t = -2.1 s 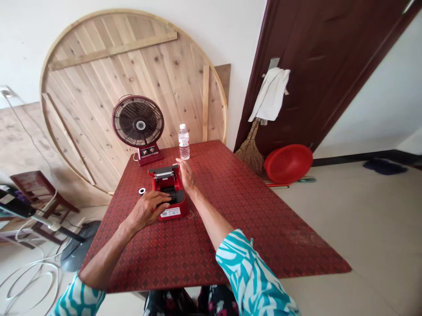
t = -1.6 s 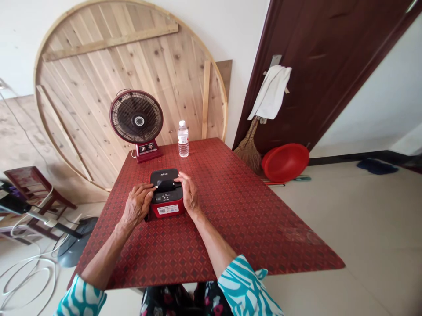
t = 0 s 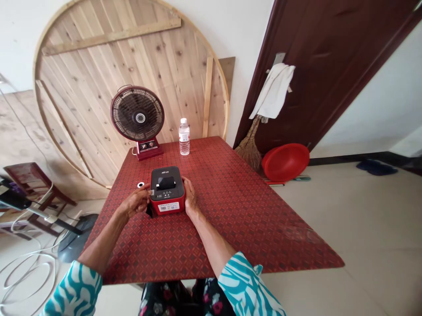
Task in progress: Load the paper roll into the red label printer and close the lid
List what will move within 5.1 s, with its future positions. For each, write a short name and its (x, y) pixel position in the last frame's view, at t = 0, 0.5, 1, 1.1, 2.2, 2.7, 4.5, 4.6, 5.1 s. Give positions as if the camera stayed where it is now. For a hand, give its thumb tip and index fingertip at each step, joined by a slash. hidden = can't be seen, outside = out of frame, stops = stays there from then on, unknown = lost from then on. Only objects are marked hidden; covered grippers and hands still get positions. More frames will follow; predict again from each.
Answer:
black paper roll with white core: hidden (168, 179) (168, 179) (168, 179) (169, 176) (143, 173) (145, 177) stops
black paper roll with white core: (141, 185) (141, 185) (141, 185) (141, 185) (141, 185) (141, 185) (168, 181) stops
left hand: (152, 193)/(153, 185) (152, 194)/(154, 185) (151, 189)/(153, 183) (151, 183)/(153, 180) (159, 178)/(166, 169) (144, 176)/(141, 172) (167, 183)/(171, 182) (170, 184)/(173, 184) (164, 193)/(169, 193)
right hand: (186, 181)/(180, 178) (186, 181)/(181, 178) (186, 181)/(181, 178) (186, 181)/(180, 177) (184, 181)/(180, 177) (185, 181)/(181, 178) (184, 180)/(180, 176) (184, 181)/(180, 176) (179, 150)/(174, 149)

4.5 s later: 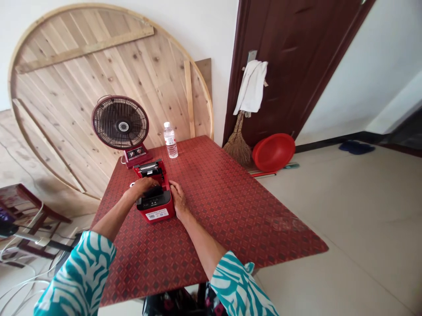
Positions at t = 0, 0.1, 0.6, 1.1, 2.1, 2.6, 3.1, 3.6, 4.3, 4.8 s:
black paper roll with white core: (154, 189) (154, 190) (153, 191) hidden hidden hidden hidden (155, 191) (155, 187) (140, 182)
left hand: (156, 190)/(160, 188) (158, 191)/(161, 191) (150, 201)/(156, 201) (133, 201)/(144, 194) (138, 200)/(140, 195) (141, 201)/(142, 195) (141, 203)/(142, 193) (140, 202)/(140, 192) (158, 192)/(160, 188) (139, 187)/(139, 176)
right hand: (172, 185)/(168, 181) (172, 186)/(168, 182) (162, 157)/(158, 156) (170, 186)/(163, 190) (175, 186)/(169, 183) stops

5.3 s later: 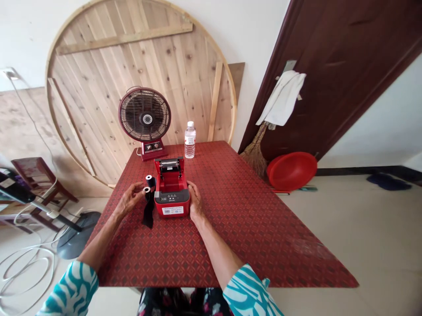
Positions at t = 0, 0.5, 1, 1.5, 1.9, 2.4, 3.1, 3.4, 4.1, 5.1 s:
black paper roll with white core: (150, 181) (146, 176) (173, 179) (171, 184) (175, 186) hidden hidden hidden hidden hidden
left hand: (145, 191)/(144, 184) (149, 178)/(147, 176) (169, 184)/(172, 177) (171, 186)/(176, 187) (172, 192)/(177, 193) (150, 189)/(161, 182) (149, 190)/(155, 183) (156, 191)/(156, 185) (157, 193)/(156, 184) (157, 195)/(157, 186)
right hand: (190, 186)/(186, 182) (190, 185)/(186, 181) (189, 185)/(185, 181) (189, 185)/(185, 180) (191, 159)/(187, 156) (192, 179)/(182, 181) (197, 183)/(193, 175) (193, 185)/(187, 181) stops

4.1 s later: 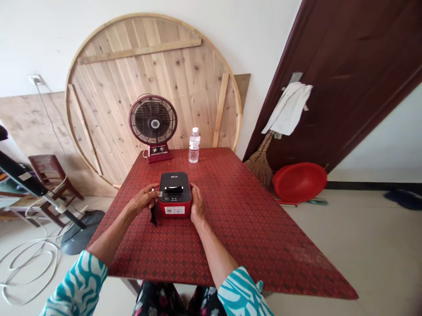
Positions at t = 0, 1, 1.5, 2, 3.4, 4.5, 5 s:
black paper roll with white core: hidden hidden hidden hidden (174, 190) (156, 183) (156, 181)
left hand: (161, 193)/(160, 185) (161, 195)/(161, 187) (162, 195)/(162, 188) (163, 195)/(163, 192) (177, 193)/(179, 191) (159, 185)/(157, 179) (153, 201)/(153, 193)

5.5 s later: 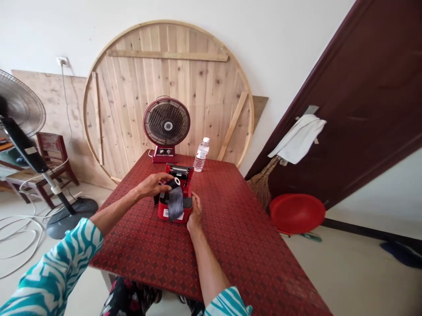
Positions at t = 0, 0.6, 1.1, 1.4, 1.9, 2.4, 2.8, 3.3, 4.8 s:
left hand: (169, 189)/(173, 182) (174, 194)/(179, 194) (183, 201)/(186, 201) (167, 195)/(174, 191) (159, 189)/(164, 189) (163, 188)/(164, 186) (163, 193)/(164, 185) (163, 192)/(165, 184) (177, 188)/(181, 188)
right hand: (193, 197)/(190, 193) (193, 197)/(191, 192) (200, 169)/(194, 166) (198, 189)/(191, 185) (198, 198)/(191, 192) (195, 196)/(191, 192) stops

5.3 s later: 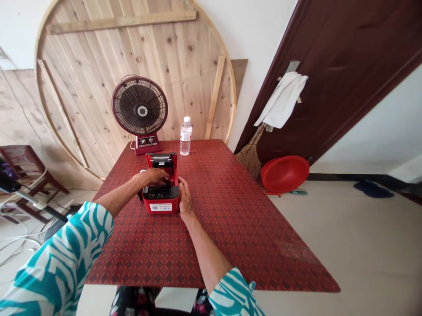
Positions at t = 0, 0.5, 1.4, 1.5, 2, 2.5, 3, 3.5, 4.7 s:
black paper roll with white core: (142, 172) (142, 172) (142, 172) (143, 174) (161, 175) (162, 181) (160, 185) hidden hidden
black paper roll with white core: (161, 183) (157, 172) (126, 189) (126, 189) (126, 189) (126, 189) (126, 189) hidden hidden
left hand: (164, 183)/(166, 179) (154, 176)/(157, 169) (144, 180)/(143, 177) (144, 178)/(143, 175) (160, 180)/(162, 171) (161, 184)/(166, 185) (162, 193)/(166, 194) (144, 186)/(152, 180) (144, 176)/(143, 171)

